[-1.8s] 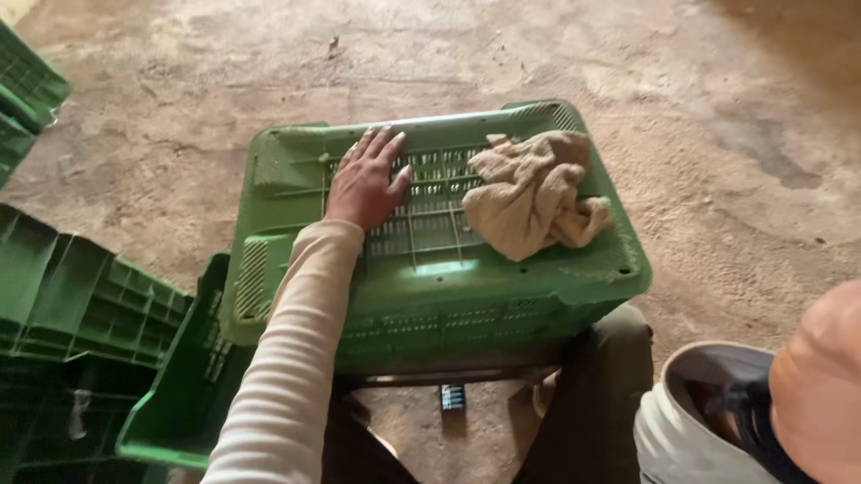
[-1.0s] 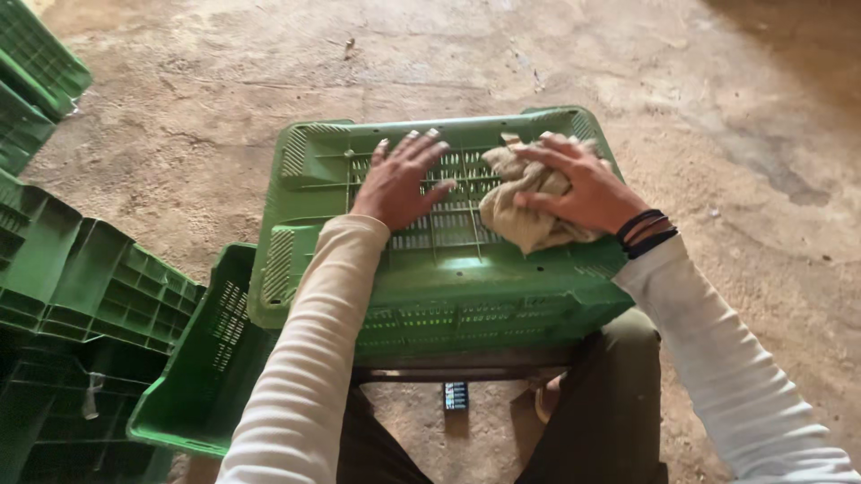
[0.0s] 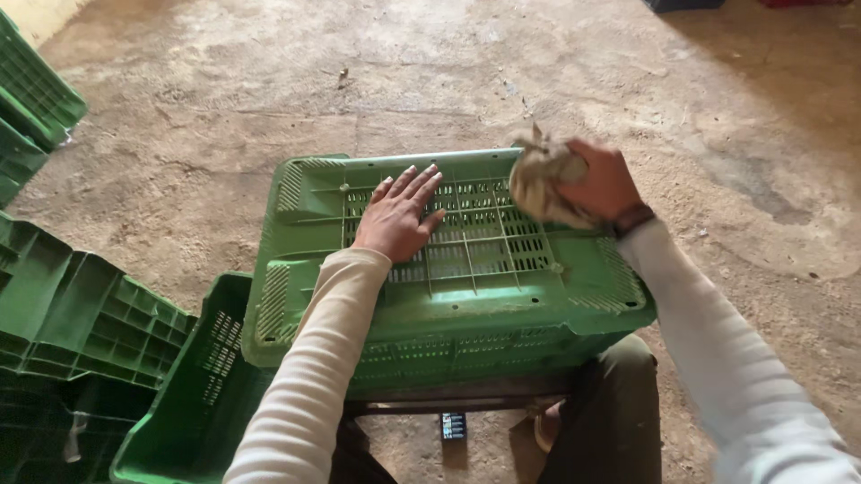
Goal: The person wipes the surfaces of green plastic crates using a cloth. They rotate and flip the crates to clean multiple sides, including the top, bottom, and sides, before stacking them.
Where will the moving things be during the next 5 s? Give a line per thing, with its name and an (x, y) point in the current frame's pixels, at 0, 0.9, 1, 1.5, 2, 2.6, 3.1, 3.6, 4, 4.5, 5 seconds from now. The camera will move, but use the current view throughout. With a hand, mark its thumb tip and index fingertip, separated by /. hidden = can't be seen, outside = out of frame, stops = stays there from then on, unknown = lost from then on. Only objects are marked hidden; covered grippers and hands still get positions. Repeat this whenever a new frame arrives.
green plastic crate: (447, 266) (447, 266) (447, 266) (447, 266) (447, 266) (417, 264) (427, 259) (432, 255) (424, 255) (423, 257) (435, 264)
beige cloth: (546, 181) (512, 170) (501, 196) (560, 223) (382, 157) (377, 240) (288, 303) (293, 189) (281, 266) (610, 245) (336, 263)
left hand: (442, 212)/(437, 171) (444, 208)/(427, 162) (441, 206)/(429, 163) (441, 207)/(430, 165) (340, 147)/(322, 129) (237, 155)/(262, 163) (225, 147)/(278, 152) (190, 157)/(263, 150) (201, 149)/(260, 147) (248, 154)/(283, 153) (274, 165)/(281, 154)
right hand: (544, 181)/(560, 145) (507, 165)/(523, 146) (506, 206)/(522, 171) (555, 236)/(573, 193) (372, 166)/(375, 135) (383, 255)/(371, 223) (305, 335)/(276, 280) (283, 177)/(276, 140) (286, 285)/(268, 249) (606, 255)/(634, 231) (333, 299)/(332, 257)

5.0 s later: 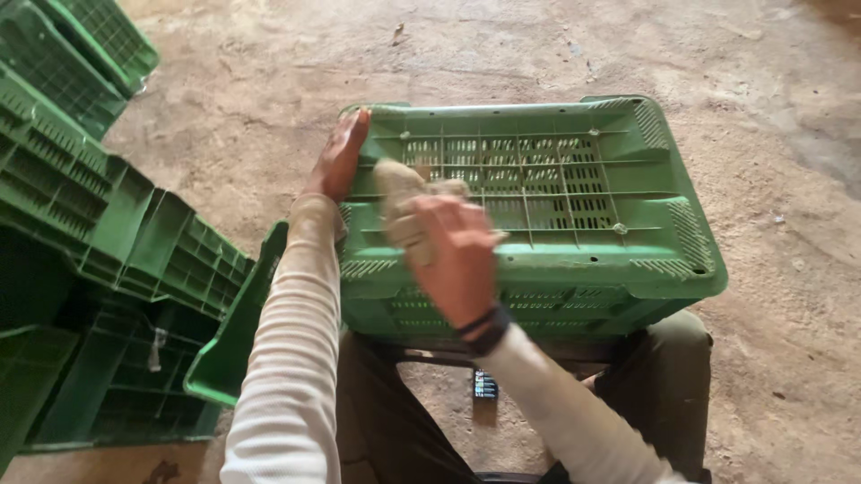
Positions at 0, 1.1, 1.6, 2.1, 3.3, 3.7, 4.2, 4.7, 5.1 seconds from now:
green plastic crate: (514, 218) (517, 225) (512, 223) (497, 220) (503, 213) (530, 212) (526, 219) (519, 212) (496, 212)
beige cloth: (414, 210) (455, 105) (454, 177) (602, 137) (621, 240) (357, 240) (316, 114) (339, 211) (616, 257)
left hand: (360, 112)/(360, 105) (365, 119)/(359, 112) (385, 124)/(360, 110) (393, 134)/(358, 111) (355, 106)/(335, 108) (281, 106)/(340, 110) (285, 158)/(342, 146) (264, 179)/(329, 155) (260, 174)/(325, 158)
right hand: (409, 245)/(415, 202) (433, 106)/(444, 87) (471, 204)/(452, 166) (588, 153)/(606, 109) (602, 275)/(622, 249) (362, 281)/(336, 244) (314, 122)/(306, 84) (348, 240)/(321, 198) (608, 265)/(629, 225)

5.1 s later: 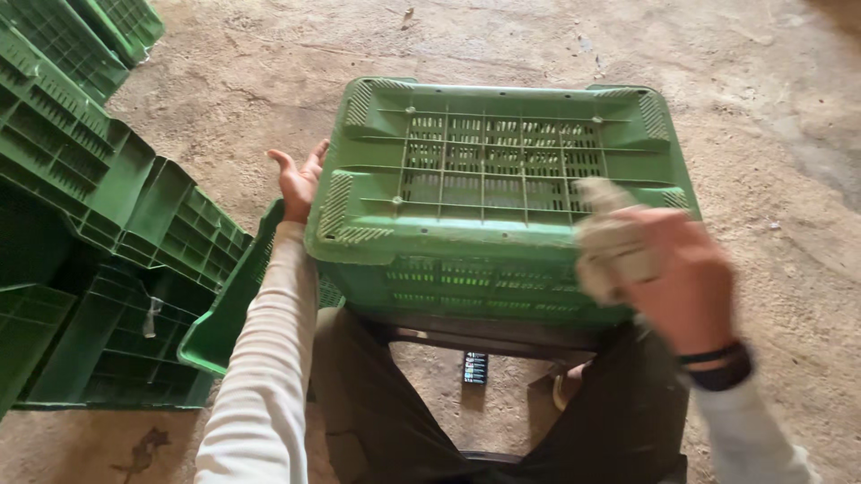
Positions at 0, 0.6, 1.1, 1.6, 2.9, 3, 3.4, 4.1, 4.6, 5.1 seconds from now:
green plastic crate: (498, 202) (505, 197) (527, 155) (528, 183) (512, 202) (511, 199) (513, 206) (515, 206) (519, 206) (525, 208)
beige cloth: (613, 245) (718, 212) (749, 215) (714, 271) (693, 147) (685, 115) (682, 116) (687, 89) (615, 185) (617, 139)
left hand: (265, 153)/(331, 141) (301, 114)/(352, 128) (342, 104)/(347, 92) (275, 182)/(309, 191) (512, 103)/(483, 98) (512, 106)/(481, 100) (519, 108)/(480, 108) (514, 109)/(477, 106) (524, 114)/(487, 108) (526, 99)/(503, 92)
right hand: (605, 253)/(627, 214) (719, 188)/(713, 187) (784, 176)/(740, 162) (768, 235)/(744, 239) (675, 171)/(704, 118) (670, 135)/(701, 91) (666, 122)/(693, 91) (682, 84)/(703, 67) (615, 200)/(613, 179) (602, 150)/(618, 110)

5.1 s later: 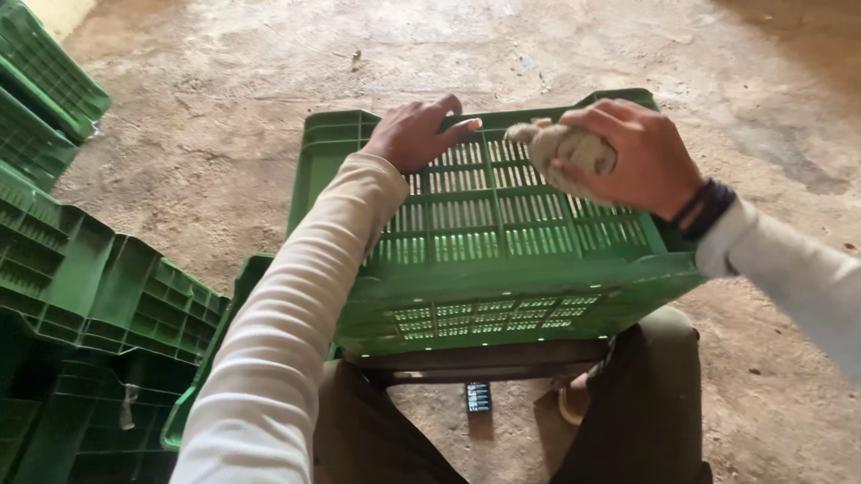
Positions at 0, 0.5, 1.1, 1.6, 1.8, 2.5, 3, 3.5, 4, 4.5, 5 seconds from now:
green plastic crate: (491, 229) (483, 227) (481, 219) (485, 218) (485, 220) (484, 225) (481, 218) (495, 215) (494, 218) (505, 215) (502, 217)
beige cloth: (568, 153) (524, 129) (544, 170) (483, 126) (511, 180) (585, 89) (554, 190) (473, 229) (402, 112) (418, 195) (398, 220)
left hand: (475, 124)/(452, 118) (471, 133)/(467, 107) (471, 160)/(467, 135) (446, 138)/(453, 131) (447, 139)/(452, 135) (447, 141)/(456, 136) (448, 140)/(449, 123) (393, 158)/(399, 137) (364, 142)/(372, 121) (359, 142)/(353, 112) (355, 124)/(349, 109)
right hand: (555, 166)/(564, 126) (522, 118)/(527, 101) (536, 181)/(554, 142) (486, 139)/(490, 110) (515, 202)/(518, 168) (587, 82)/(613, 76) (570, 235)/(570, 188) (485, 252)/(483, 227) (414, 97)/(413, 71) (431, 215)/(427, 191) (419, 246)/(408, 212)

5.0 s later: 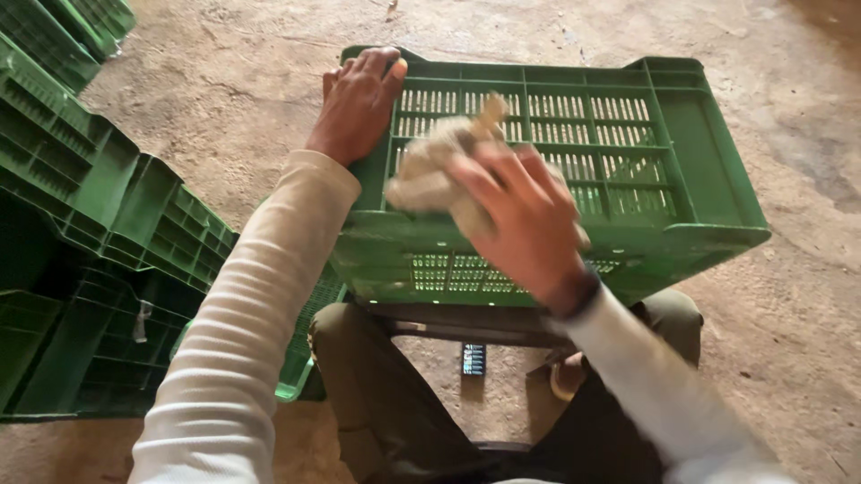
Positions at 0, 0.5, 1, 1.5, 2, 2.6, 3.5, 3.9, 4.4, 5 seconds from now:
green plastic crate: (535, 186) (544, 189) (538, 181) (541, 178) (543, 175) (541, 180) (512, 171) (517, 177) (517, 170) (510, 170)
beige cloth: (439, 169) (413, 73) (417, 187) (362, 126) (355, 143) (473, 215) (603, 234) (771, 213) (664, 68) (710, 247)
left hand: (400, 70)/(393, 55) (365, 48)/(351, 43) (339, 36)/(355, 51) (291, 33)/(346, 38) (258, 45)/(325, 32) (306, 32)/(344, 43) (390, 60)/(364, 45) (398, 70)/(376, 55) (408, 98)/(372, 63) (386, 60)/(339, 17)
right hand: (455, 199)/(451, 161) (416, 41)/(429, 28) (432, 232)/(413, 195) (373, 120)/(362, 79) (358, 159)/(338, 124) (484, 246)/(486, 224) (582, 282)/(600, 273) (757, 237)/(792, 214) (664, 73)/(681, 41) (719, 247)/(719, 238)

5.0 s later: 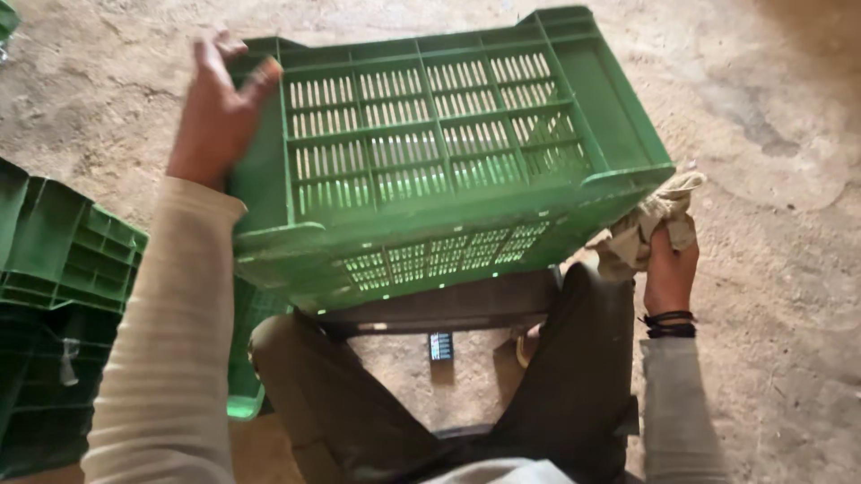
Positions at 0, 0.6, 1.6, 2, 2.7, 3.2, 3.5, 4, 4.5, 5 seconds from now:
beige cloth: (648, 226) (638, 245) (631, 249) (644, 238) (647, 137) (621, 119) (731, 170) (579, 157) (561, 146) (531, 44)
left hand: (280, 60)/(222, 15) (267, 301)/(257, 282) (295, 290)/(291, 297) (281, 282)/(276, 285) (250, 165)/(245, 176) (245, 154)/(244, 179) (227, 146)/(211, 125) (484, 149)/(483, 125) (499, 142)/(494, 97) (497, 140)/(493, 96)
right hand: (657, 226)/(656, 216) (639, 252)/(640, 231) (636, 256)/(632, 230) (653, 240)/(641, 220) (667, 138)/(661, 121) (637, 121)/(632, 116) (776, 179)/(783, 157) (574, 204)/(609, 119) (568, 183)/(576, 122) (541, 55)/(551, 7)

